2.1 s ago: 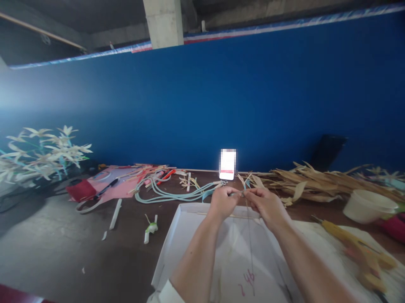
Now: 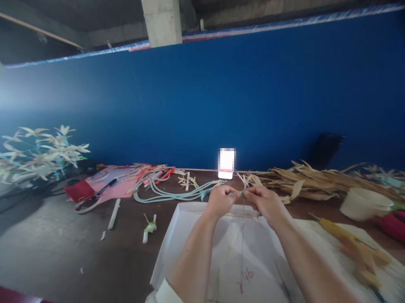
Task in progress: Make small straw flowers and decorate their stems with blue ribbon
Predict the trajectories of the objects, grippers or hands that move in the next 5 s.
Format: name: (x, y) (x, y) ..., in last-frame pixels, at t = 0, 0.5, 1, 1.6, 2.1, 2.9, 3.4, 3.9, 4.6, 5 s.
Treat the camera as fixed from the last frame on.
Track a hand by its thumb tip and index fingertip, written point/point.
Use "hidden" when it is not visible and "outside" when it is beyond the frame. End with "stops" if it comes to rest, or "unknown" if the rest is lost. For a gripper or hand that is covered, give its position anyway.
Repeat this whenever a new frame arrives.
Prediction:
straw flower on a long thin stem: (244, 205) (243, 205) (243, 204) (244, 204) (244, 204) (248, 202) stops

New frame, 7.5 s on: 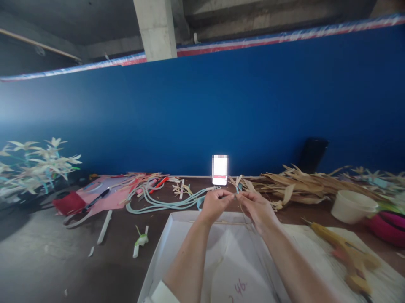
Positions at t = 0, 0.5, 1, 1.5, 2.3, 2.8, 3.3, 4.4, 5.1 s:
light blue ribbon: (235, 195) (236, 194) (234, 196) (234, 195) (234, 198) (233, 197) (239, 198) (227, 192) (229, 208)
left hand: (233, 196)/(234, 199) (235, 197)/(234, 199) (239, 198)/(235, 199) (238, 197)/(234, 199) (235, 196)/(234, 200) (233, 196)/(233, 200) (239, 198)/(240, 202) (222, 190)/(222, 192) (232, 190)/(234, 192)

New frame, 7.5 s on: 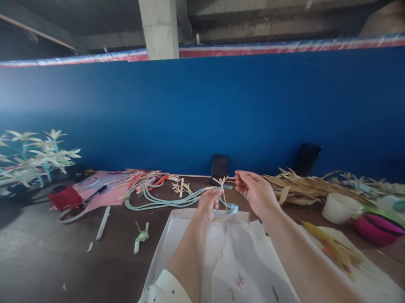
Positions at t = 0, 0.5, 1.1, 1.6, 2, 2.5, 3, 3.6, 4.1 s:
straw flower on a long thin stem: (225, 201) (225, 198) (223, 195) (225, 198) (226, 202) (229, 202) (232, 206) stops
light blue ribbon: (229, 210) (231, 204) (231, 205) (230, 209) (222, 204) (224, 205) (228, 211) stops
left hand: (223, 189)/(220, 192) (222, 189)/(222, 191) (220, 187)/(218, 192) (220, 188)/(222, 190) (224, 190)/(223, 192) (225, 190)/(225, 192) (227, 191)/(227, 192) stops
right hand: (240, 173)/(238, 172) (234, 184)/(231, 183) (223, 179)/(219, 177) (227, 185)/(222, 185) (228, 191)/(222, 193) (227, 191)/(224, 192) (228, 192)/(226, 189) stops

